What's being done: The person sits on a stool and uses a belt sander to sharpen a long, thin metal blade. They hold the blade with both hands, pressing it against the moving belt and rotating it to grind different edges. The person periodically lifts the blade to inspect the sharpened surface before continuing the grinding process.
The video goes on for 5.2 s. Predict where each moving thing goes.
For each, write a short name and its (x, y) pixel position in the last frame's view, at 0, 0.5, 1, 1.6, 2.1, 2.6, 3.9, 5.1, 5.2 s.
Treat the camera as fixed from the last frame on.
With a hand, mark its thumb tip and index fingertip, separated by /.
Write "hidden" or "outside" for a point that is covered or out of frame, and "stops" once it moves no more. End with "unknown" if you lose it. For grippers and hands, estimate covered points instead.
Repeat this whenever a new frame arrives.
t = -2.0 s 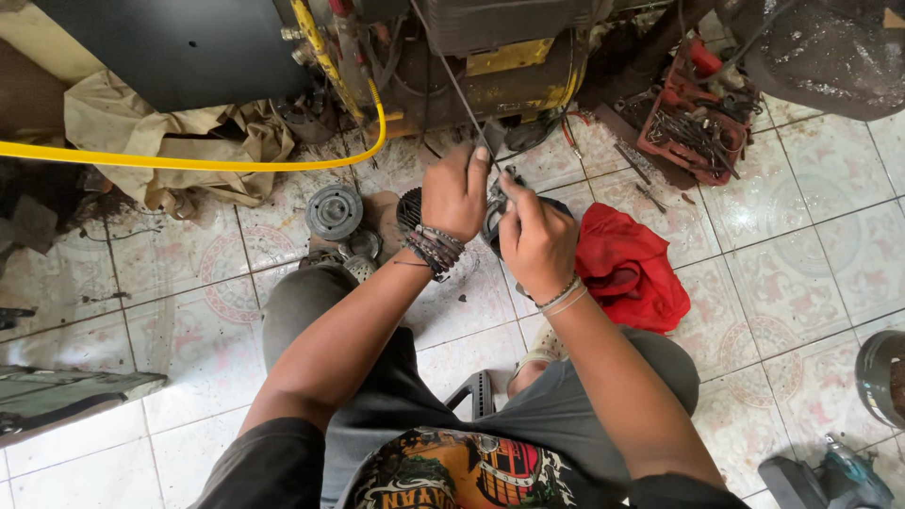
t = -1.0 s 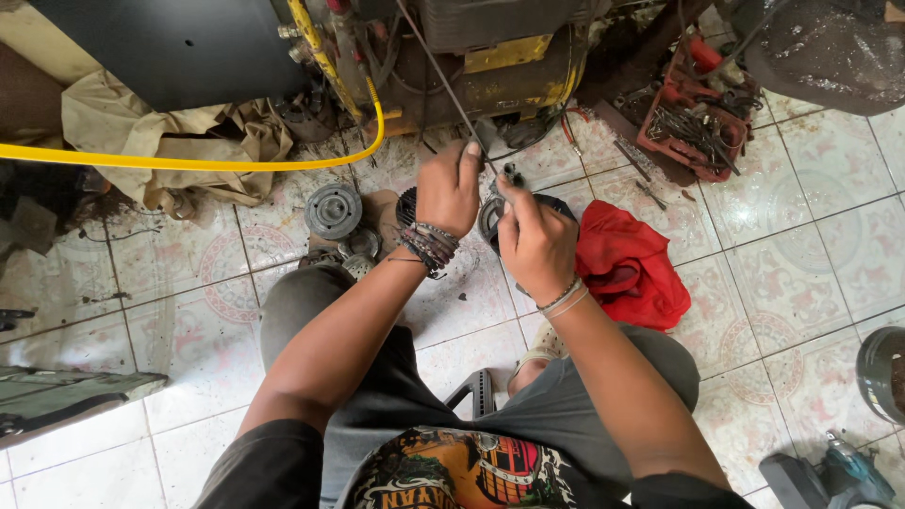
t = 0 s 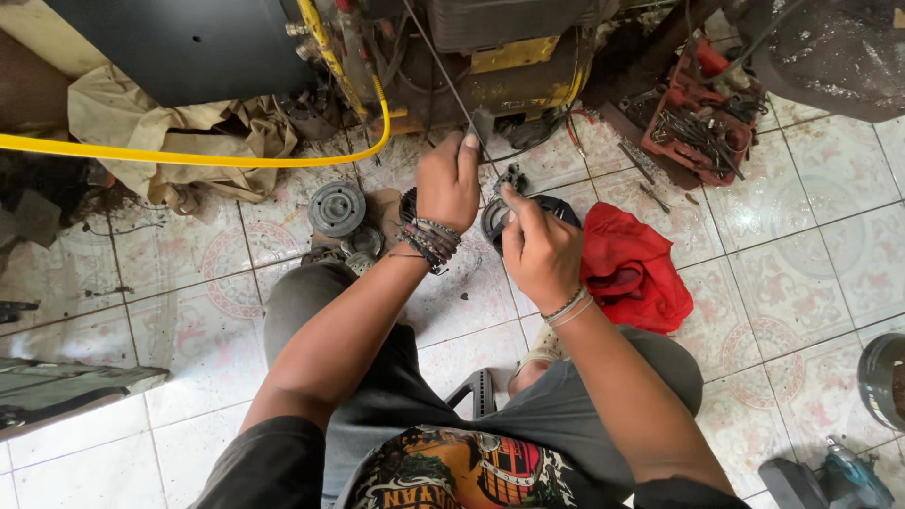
flat dark sharpening stone: (478, 130) (492, 140) (485, 133) (494, 144) (479, 131) (482, 130) (501, 147) (502, 150) (487, 137)
left hand: (463, 133)/(474, 162) (478, 141)/(487, 164) (476, 139)/(478, 164) (483, 148)/(488, 174) (470, 137)/(475, 159) (472, 135)/(478, 163) (489, 149)/(492, 177) (496, 153)/(492, 180) (479, 142)/(482, 170)
right hand: (520, 212)/(504, 192) (522, 204)/(508, 183) (519, 202)/(505, 180) (523, 201)/(509, 180) (520, 207)/(503, 183) (519, 204)/(504, 179) (524, 196)/(510, 175) (522, 193)/(509, 173) (519, 201)/(505, 182)

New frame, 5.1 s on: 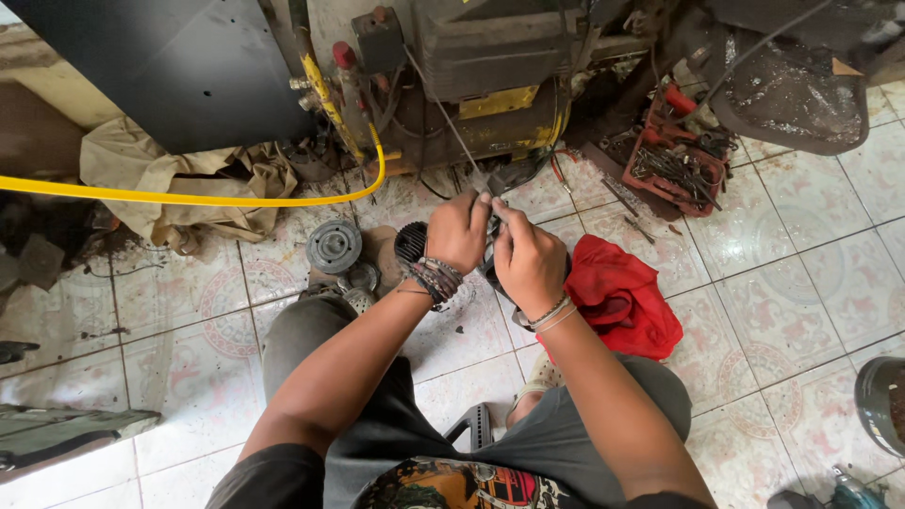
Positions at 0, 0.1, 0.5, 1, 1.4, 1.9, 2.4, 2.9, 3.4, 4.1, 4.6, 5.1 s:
flat dark sharpening stone: (491, 188) (476, 177) (478, 178) (472, 170) (472, 170) (465, 164) (470, 167) (483, 180) (488, 180) (469, 165) (473, 168) (484, 179)
left hand: (484, 191)/(482, 216) (469, 181)/(472, 206) (466, 178)/(478, 204) (463, 177)/(467, 199) (462, 175)/(469, 200) (455, 169)/(461, 193) (459, 172)/(466, 195) (474, 182)/(475, 207) (478, 186)/(483, 209) (460, 171)/(462, 196) (461, 172)/(470, 195) (478, 185)/(477, 202)

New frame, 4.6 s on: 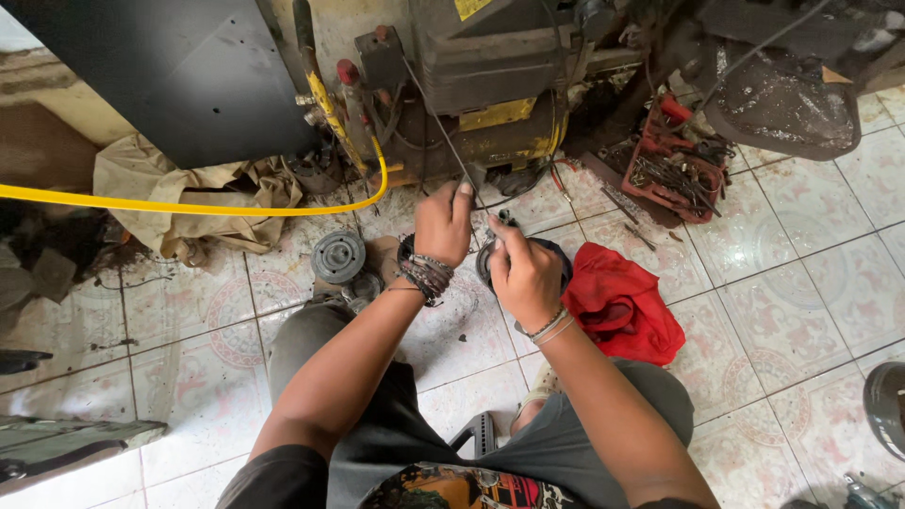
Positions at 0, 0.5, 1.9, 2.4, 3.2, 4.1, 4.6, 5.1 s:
left hand: (460, 182)/(470, 204) (476, 194)/(477, 211) (476, 192)/(481, 205) (469, 189)/(473, 205) (473, 191)/(479, 207) (466, 188)/(468, 208) (468, 188)/(465, 206) (462, 183)/(461, 198)

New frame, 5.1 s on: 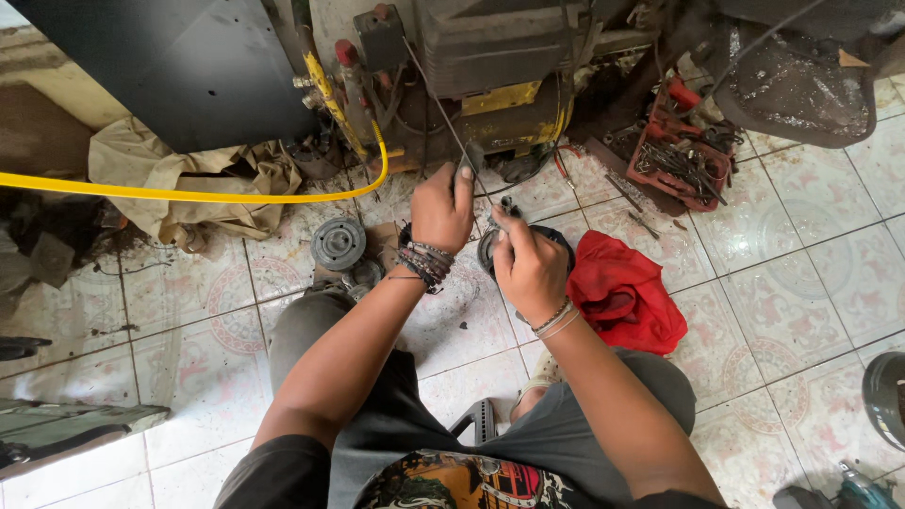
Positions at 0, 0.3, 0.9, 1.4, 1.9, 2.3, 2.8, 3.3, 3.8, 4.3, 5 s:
flat dark sharpening stone: (471, 158) (478, 168) (477, 163) (482, 168) (486, 175) (483, 170) (494, 183) (494, 181) (490, 176) (482, 172) (494, 180)
left hand: (465, 169)/(464, 185) (474, 178)/(471, 191) (467, 171)/(472, 188) (479, 178)/(474, 191) (485, 184)/(481, 200) (480, 179)/(476, 196) (494, 191)/(486, 208) (491, 193)/(483, 207) (486, 186)/(483, 202) (480, 180)/(476, 197) (493, 190)/(483, 206)

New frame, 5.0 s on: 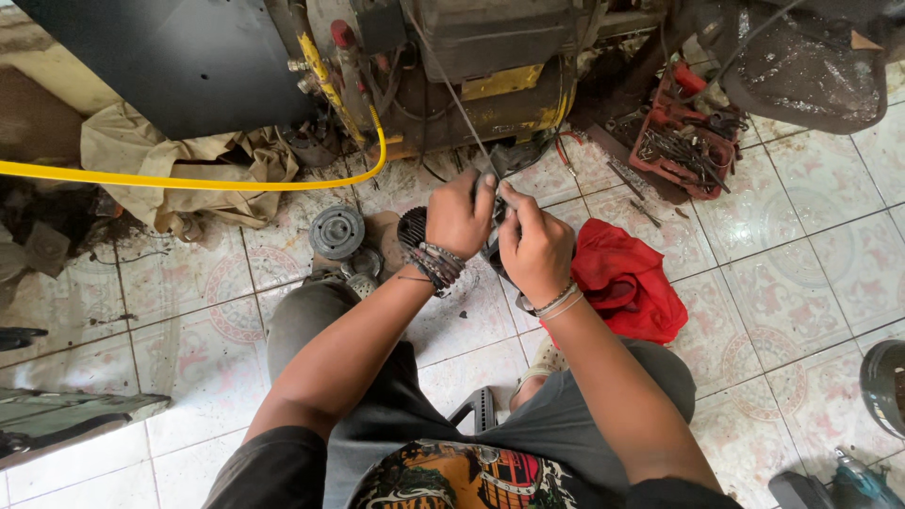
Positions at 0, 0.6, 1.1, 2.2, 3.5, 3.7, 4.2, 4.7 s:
long thin metal blade: (455, 99) (574, 98) (598, 112) (569, 140) (553, 147) (530, 147) (518, 149) (518, 151)
flat dark sharpening stone: (493, 167) (466, 159) (470, 166) (531, 194) (508, 190) (518, 187) stops
left hand: (492, 177)/(482, 193) (431, 147)/(455, 173) (451, 166)/(456, 146) (518, 204)/(533, 194) (498, 190)/(514, 186) (508, 191)/(516, 204) (517, 192)/(512, 207) (518, 195)/(511, 205)
right hand: (515, 209)/(504, 191) (568, 190)/(581, 155) (574, 189)/(577, 167) (531, 194)/(536, 185) (566, 194)/(530, 229) (547, 200)/(522, 238) (540, 205)/(524, 244) (538, 204)/(522, 242)

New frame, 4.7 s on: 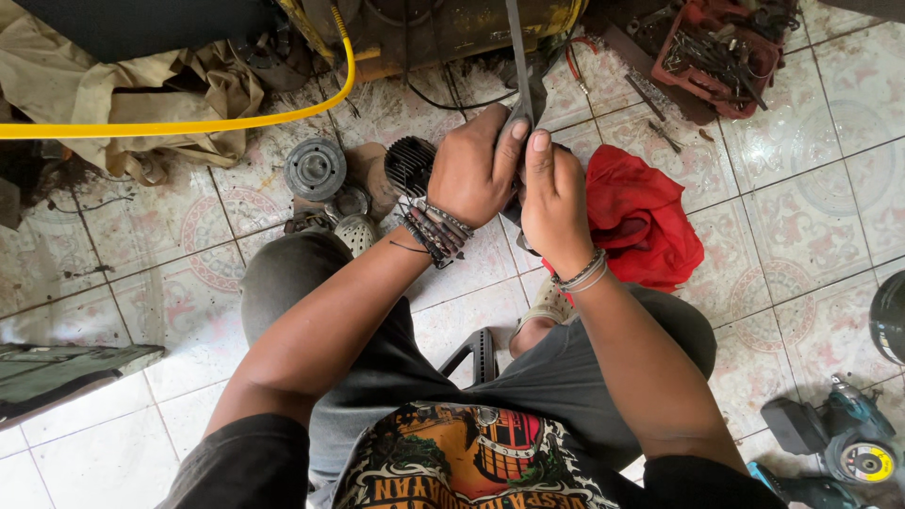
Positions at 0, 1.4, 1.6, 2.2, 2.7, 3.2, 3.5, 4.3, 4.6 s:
long thin metal blade: (520, 64) (498, 67) (511, 61) (497, 65) (511, 60) (507, 61) (511, 60) (497, 40) outside
flat dark sharpening stone: (527, 107) (504, 82) (520, 96) (502, 80) (519, 95) (513, 89) (519, 95) (511, 91) (512, 92)
left hand: (521, 124)/(511, 137) (497, 99)/(488, 125) (511, 116)/(510, 126) (495, 99)/(490, 120) (514, 118)/(497, 138) (507, 111)/(495, 134) (513, 116)/(498, 137) (499, 108)/(501, 123) (506, 109)/(503, 125)
right hand: (545, 135)/(524, 183) (525, 142)/(523, 181) (541, 128)/(519, 170) (524, 144)/(519, 178) (530, 133)/(519, 165) (526, 134)/(516, 161) (529, 128)/(516, 159) (528, 126)/(511, 163) (531, 120)/(515, 166)

